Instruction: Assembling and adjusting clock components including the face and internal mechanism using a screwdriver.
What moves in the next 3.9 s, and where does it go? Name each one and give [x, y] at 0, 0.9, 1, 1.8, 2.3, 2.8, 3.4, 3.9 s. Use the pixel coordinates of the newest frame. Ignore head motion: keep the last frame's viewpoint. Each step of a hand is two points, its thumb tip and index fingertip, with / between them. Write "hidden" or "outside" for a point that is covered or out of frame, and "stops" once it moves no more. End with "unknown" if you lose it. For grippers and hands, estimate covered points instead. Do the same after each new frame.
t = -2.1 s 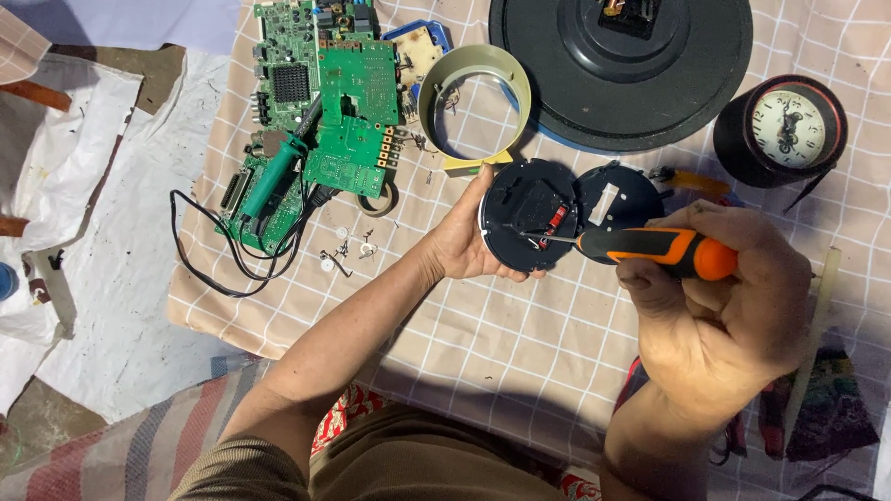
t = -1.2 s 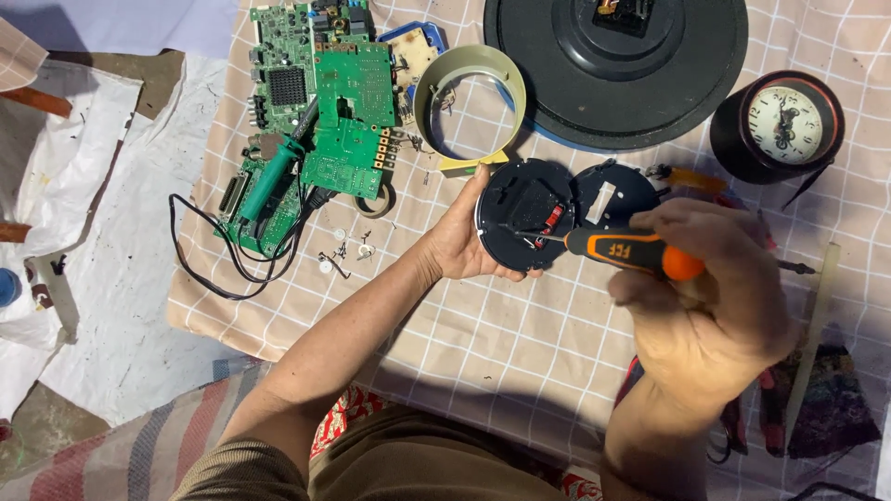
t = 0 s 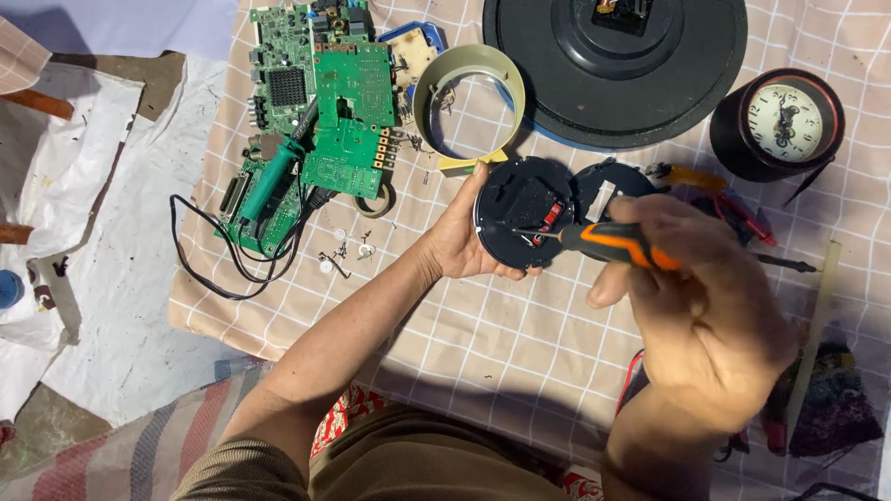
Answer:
orange and black screwdriver: [604, 242] [593, 246] [589, 247] [622, 244] [614, 250] stops
right hand: [631, 274]/[656, 239] [608, 279]/[635, 250] [608, 276]/[626, 252] [614, 265]/[693, 233] [597, 272]/[673, 252] [598, 272]/[677, 246] [602, 272]/[685, 236] [602, 268]/[675, 246]

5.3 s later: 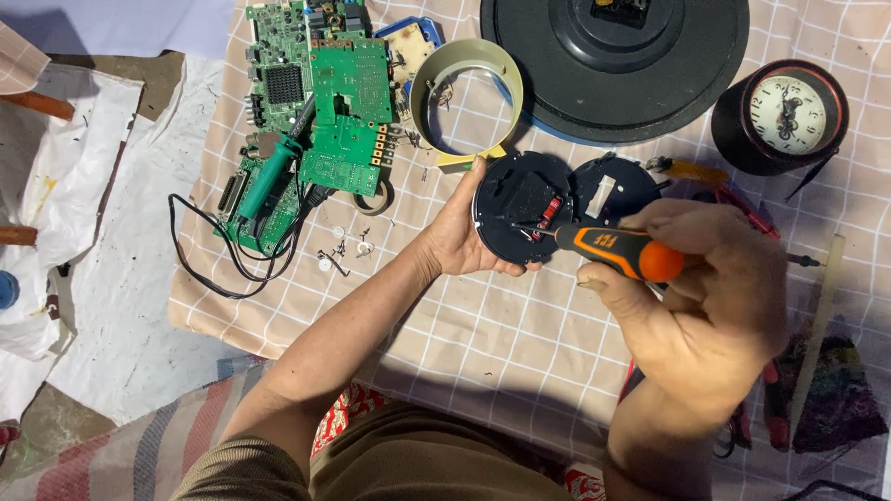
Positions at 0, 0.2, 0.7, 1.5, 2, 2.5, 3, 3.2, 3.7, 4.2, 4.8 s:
right hand: [590, 269]/[651, 246] [601, 264]/[647, 235] [604, 257]/[653, 229] [595, 266]/[656, 235] [601, 261]/[660, 226] [610, 268]/[635, 228] [600, 264]/[648, 234] [603, 258]/[664, 221] [596, 250]/[651, 213] [604, 256]/[645, 219] [596, 275]/[631, 235]

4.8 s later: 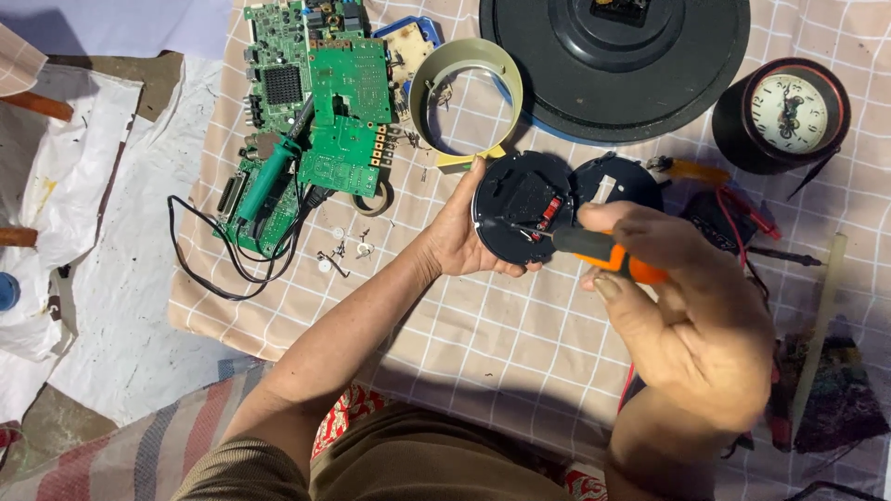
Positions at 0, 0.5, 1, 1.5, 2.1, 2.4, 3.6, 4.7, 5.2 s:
orange and black screwdriver: [594, 246] [601, 242] [595, 246] [602, 240] [591, 239] [595, 238] [567, 311] [579, 353] [564, 357]
round black clock mechanism with red battery: [523, 207] [524, 209] [523, 209] [524, 211] [523, 211] [522, 209] [521, 209] [510, 224] [513, 231]
left hand: [474, 159]/[550, 218] [475, 159]/[550, 220] [475, 159]/[548, 218] [480, 164]/[549, 217] [480, 161]/[551, 209] [480, 160]/[554, 208] [474, 160]/[542, 211] [463, 175]/[537, 216] [469, 179]/[539, 223]
right hand: [598, 276]/[633, 237] [613, 276]/[638, 238] [597, 277]/[631, 244] [615, 266]/[635, 224] [600, 256]/[629, 215] [606, 258]/[636, 220] [558, 327]/[591, 308] [566, 369]/[623, 369] [544, 381]/[582, 359]

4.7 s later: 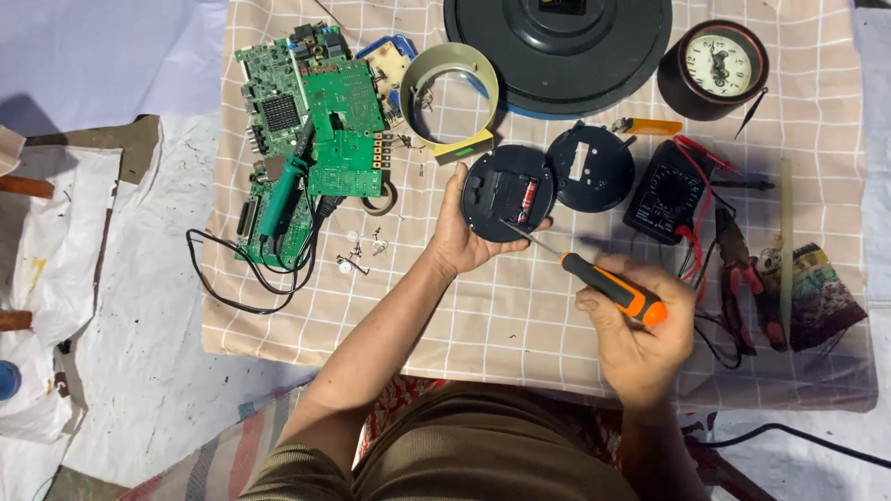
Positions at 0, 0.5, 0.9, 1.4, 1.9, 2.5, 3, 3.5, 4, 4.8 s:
orange and black screwdriver: [590, 276] [579, 280] [581, 278] [577, 279] [567, 288] [605, 281] [564, 289] [643, 272] [621, 278] [644, 270]
round black clock mechanism with red battery: [507, 193] [511, 197] [510, 197] [510, 198] [508, 196] [513, 200] [511, 198] [511, 202] [511, 203] [516, 213]
left hand: [459, 157]/[529, 182] [465, 158]/[532, 187] [464, 158]/[532, 189] [462, 160]/[533, 190] [460, 159]/[530, 190] [465, 168]/[536, 184] [463, 168]/[535, 185] [460, 168]/[533, 186] [460, 169]/[533, 187] [470, 177]/[538, 192]
right hand: [582, 291]/[629, 279] [566, 303]/[594, 277] [573, 299]/[601, 273] [571, 306]/[597, 279] [552, 307]/[585, 283] [597, 297]/[641, 284] [559, 315]/[572, 295] [655, 286]/[683, 278] [631, 279]/[650, 274] [654, 281]/[680, 277]

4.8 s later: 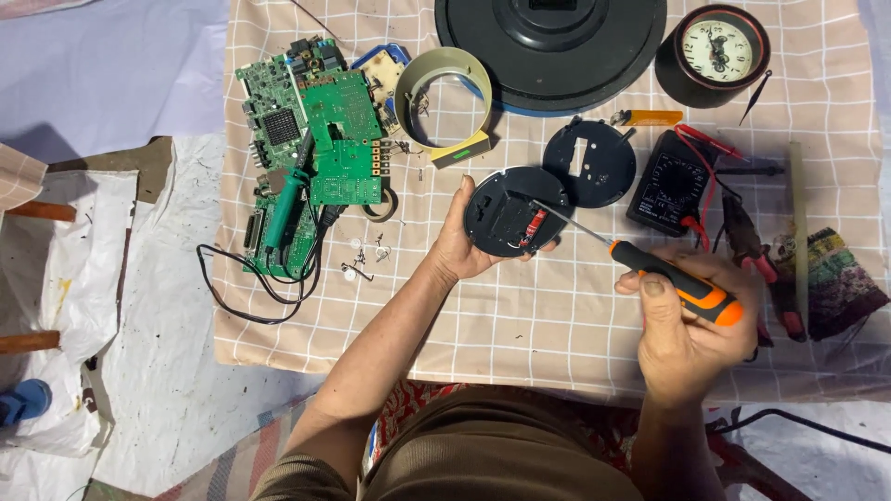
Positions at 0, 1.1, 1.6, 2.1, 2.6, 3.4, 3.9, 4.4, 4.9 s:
orange and black screwdriver: [643, 263] [615, 277] [632, 269] [634, 266] [636, 265] [648, 275] [644, 271] [655, 278] [645, 270]
right hand: [654, 274]/[680, 268] [608, 294]/[638, 285] [632, 284]/[683, 268] [641, 282]/[683, 269] [645, 284]/[684, 270] [669, 290]/[718, 282] [665, 287]/[710, 280] [676, 297]/[724, 291] [667, 286]/[714, 280]

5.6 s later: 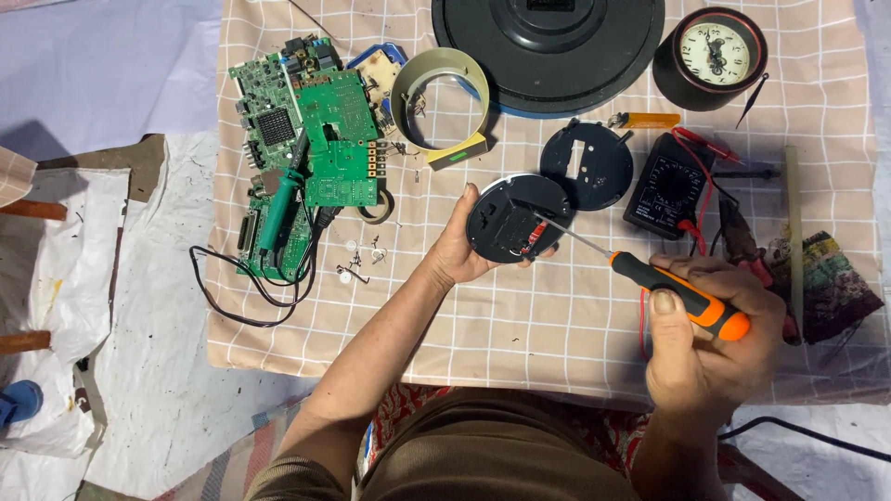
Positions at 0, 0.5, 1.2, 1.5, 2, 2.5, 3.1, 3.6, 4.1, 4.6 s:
orange and black screwdriver: [643, 276] [638, 277] [641, 263] [639, 265] [640, 257] [641, 248] [640, 249] [641, 239] [635, 273] [612, 268]
right hand: [666, 292]/[709, 286] [663, 311]/[688, 284] [670, 295]/[726, 276] [679, 297]/[710, 277] [693, 300]/[738, 288] [696, 288]/[763, 284] [689, 283]/[722, 279] [690, 273]/[732, 263] [680, 303]/[738, 302] [650, 303]/[704, 292]

